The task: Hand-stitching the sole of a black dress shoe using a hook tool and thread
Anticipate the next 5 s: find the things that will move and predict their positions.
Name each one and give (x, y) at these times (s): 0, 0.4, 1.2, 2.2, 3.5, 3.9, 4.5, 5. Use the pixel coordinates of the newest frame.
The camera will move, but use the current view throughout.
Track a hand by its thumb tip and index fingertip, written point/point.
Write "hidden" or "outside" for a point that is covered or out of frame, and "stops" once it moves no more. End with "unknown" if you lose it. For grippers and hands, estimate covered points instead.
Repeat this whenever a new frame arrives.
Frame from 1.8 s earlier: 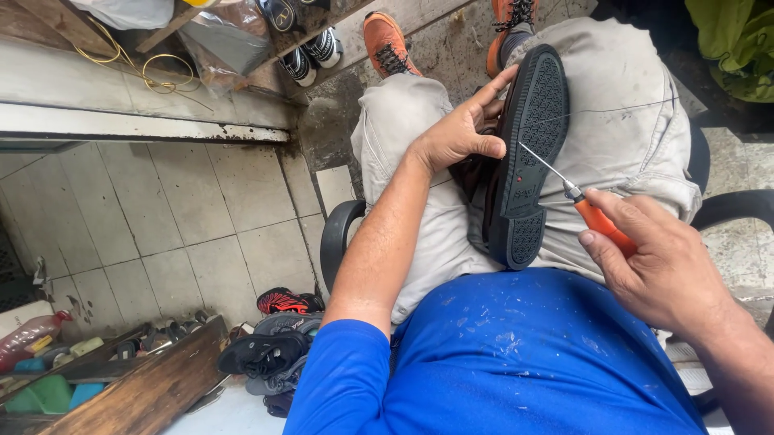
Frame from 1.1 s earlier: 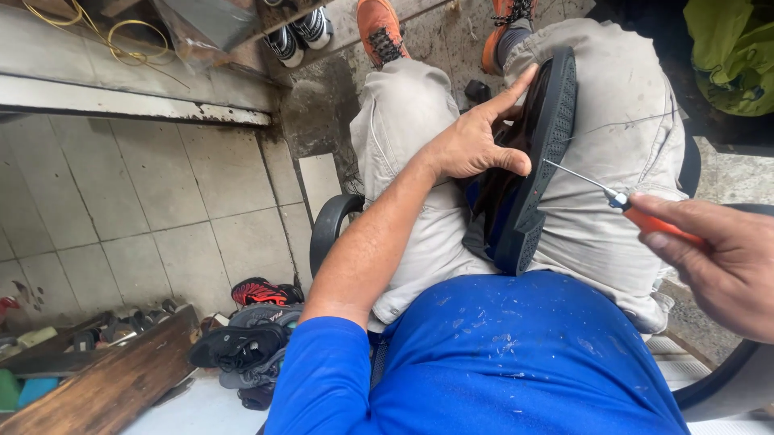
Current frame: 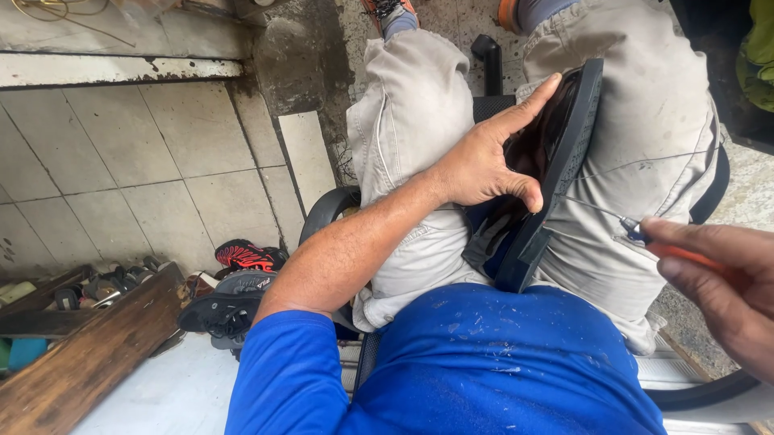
black patent dress shoe: (541, 175) (537, 176) (536, 177) (521, 247) (506, 236) (504, 237) (560, 204) (566, 198)
orange-handled hook awl: (647, 238) (641, 237) (624, 223) (682, 284) (644, 262) (643, 261) (647, 273) hidden
black stitching thread: (647, 160) (647, 160) (647, 160) (647, 160) (647, 160) (647, 160) (647, 160) (698, 171)
left hand: (545, 209)/(552, 81) (543, 207)/(547, 81) (541, 204)/(548, 78) (485, 279)/(525, 227) (490, 293)/(505, 263) (489, 288)/(497, 259) (531, 301)/(565, 216) (518, 212)/(563, 218)
right hand: (665, 264)/(648, 223) (656, 259)/(639, 226) (644, 250)/(627, 215) (689, 310)/(685, 268) (669, 297)/(648, 258) (652, 288)/(642, 247) (628, 228)/(622, 242) (627, 199)/(633, 210)

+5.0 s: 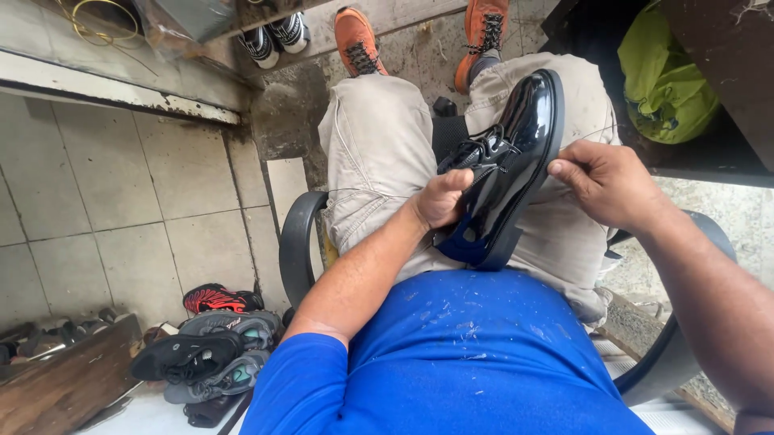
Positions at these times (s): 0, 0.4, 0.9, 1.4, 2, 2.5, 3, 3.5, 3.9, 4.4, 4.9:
black patent dress shoe: (508, 169) (511, 166) (514, 162) (517, 169) (510, 169) (504, 177) (508, 177) (501, 176) (502, 185) (500, 182) (507, 170)
orange-handled hook awl: hidden hidden hidden hidden hidden hidden hidden hidden (661, 211) (661, 211) (644, 206)
black stitching thread: (595, 133) (595, 127) (480, 163) (383, 193) hidden hidden hidden hidden (350, 200) (344, 214) (363, 207)
left hand: (471, 178)/(508, 187) (481, 181)/(529, 161) (493, 190)/(513, 161) (498, 186)/(531, 192) (504, 184)/(532, 187) (504, 179)/(520, 183) (413, 209)/(407, 213) (444, 205)/(435, 153) (316, 206)/(321, 216) (449, 230)/(462, 184) (500, 178)/(527, 163)
right hand: (553, 167)/(560, 178) (556, 164)/(581, 183) (561, 164)/(581, 182) (565, 169)/(568, 182) (558, 166)/(579, 177) (557, 158)/(574, 172) (561, 159)/(587, 177) (560, 159)/(589, 176) (556, 158)/(588, 173) (559, 156)/(586, 175) (566, 152)/(568, 172)

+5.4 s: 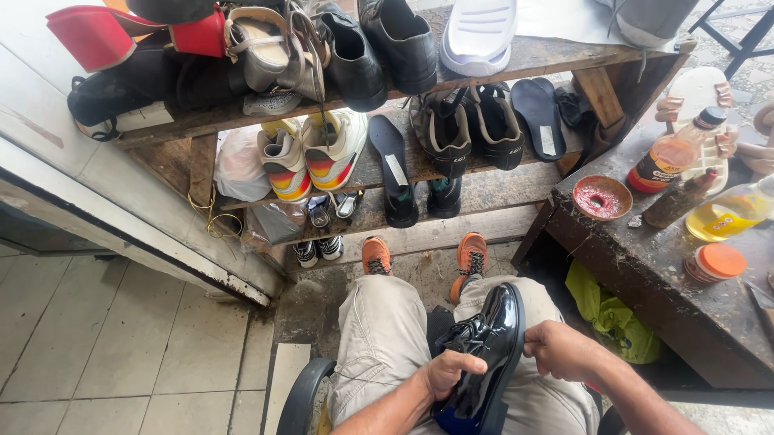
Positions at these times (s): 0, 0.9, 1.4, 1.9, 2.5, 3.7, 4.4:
black patent dress shoe: (486, 356) (474, 351) (470, 358) (463, 352) (465, 351) (469, 343) (472, 340)
orange-handled hook awl: (590, 385) (575, 387) (676, 367) (510, 421) stops
black stitching thread: (363, 379) (465, 354) (528, 338) (515, 331) (510, 334) (523, 356) (532, 354)
left hand: (480, 368)/(503, 367) (471, 358)/(473, 347) (464, 356)/(468, 346) (449, 355)/(456, 349) (453, 356)/(460, 351) (488, 362)/(475, 318) (488, 364)/(481, 320)
right hand: (539, 351)/(536, 362) (498, 347)/(514, 355) (541, 342)/(591, 353) (504, 398)/(520, 369) (528, 333)/(541, 327) outside/(553, 410) (567, 361)/(580, 399)

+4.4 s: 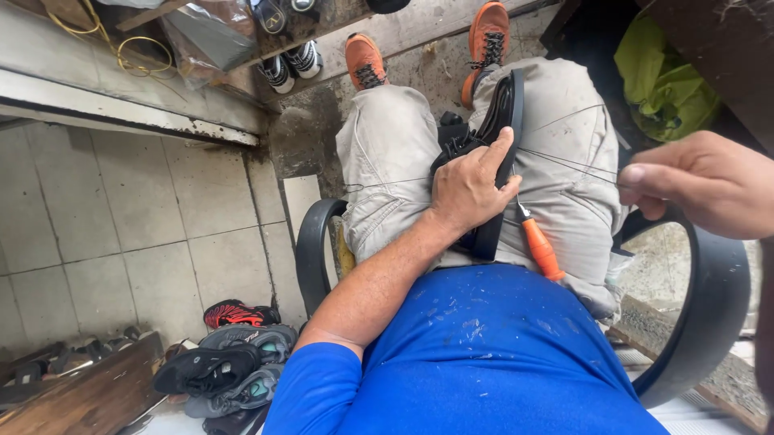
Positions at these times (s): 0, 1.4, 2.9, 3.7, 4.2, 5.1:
black patent dress shoe: (493, 155) (481, 168) (486, 172) (491, 173) (494, 169) (490, 165)
orange-handled hook awl: (532, 228) (532, 228) (545, 241) (550, 220) (567, 223) (561, 187)
black stitching thread: (574, 166) (561, 149) stops
left hand: (512, 178)/(507, 129) (425, 196)/(409, 163) (511, 168)/(482, 81) (482, 168)/(491, 104) (490, 177)/(492, 97) (494, 185)/(483, 99)

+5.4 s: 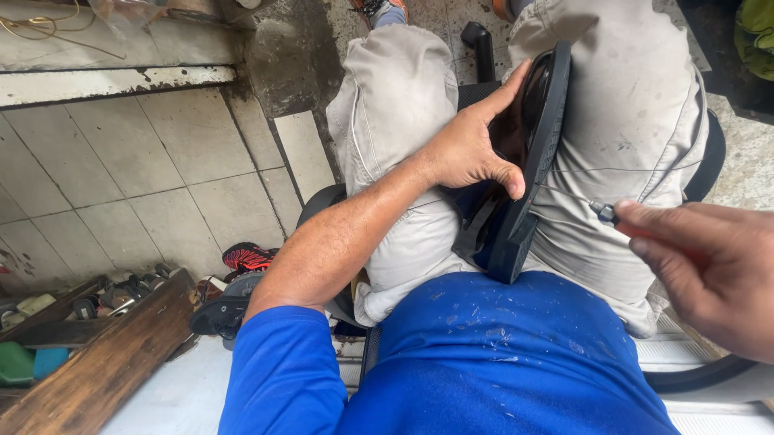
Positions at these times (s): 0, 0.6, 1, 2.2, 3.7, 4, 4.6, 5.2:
orange-handled hook awl: (617, 220) (616, 226) (612, 223) (593, 211) (590, 202) (587, 202) (583, 201) (640, 213)
left hand: (525, 198)/(522, 63) (524, 197)/(520, 62) (523, 196)/(519, 61) (519, 194)/(516, 62) (519, 192)/(516, 62) (517, 192)/(516, 62) (516, 191)/(514, 63) (490, 256)/(459, 212)
right hand: (635, 241)/(617, 211) (630, 243)/(616, 213) (627, 240)/(611, 208) (619, 232)/(606, 205) (614, 227)/(595, 195) (610, 227)/(592, 194) (606, 228)/(587, 192) (658, 236)/(649, 196)

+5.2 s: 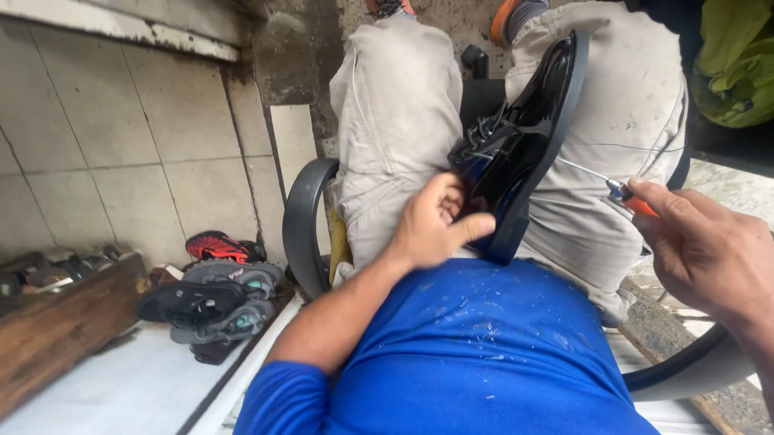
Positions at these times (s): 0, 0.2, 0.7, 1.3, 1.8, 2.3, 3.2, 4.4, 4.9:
black patent dress shoe: (520, 147) (507, 165) (496, 184) (481, 183) (480, 182) (479, 184) (512, 155) (514, 151) (522, 157)
orange-handled hook awl: (629, 198) (631, 207) (603, 234) (591, 217) (581, 208) (577, 214) hidden hidden (683, 247)
black stitching thread: (623, 146) (623, 146) (623, 146) (623, 146) (623, 146) (623, 146) (639, 133) hidden hidden
left hand: (492, 222)/(462, 186) (486, 204)/(500, 182) (456, 212)/(465, 207) (463, 237)/(487, 216) (460, 239)/(482, 214) (458, 240)/(483, 215) (474, 142)/(514, 129) (468, 132)/(502, 113) (485, 149)/(524, 129)
right hand: (644, 220)/(638, 182) (640, 234)/(636, 194) (612, 258)/(603, 219) (607, 232)/(588, 204) (599, 235)/(589, 201) (583, 230)/(567, 202) (567, 152)/(584, 178) (553, 163)/(575, 182) (560, 171)/(591, 190)

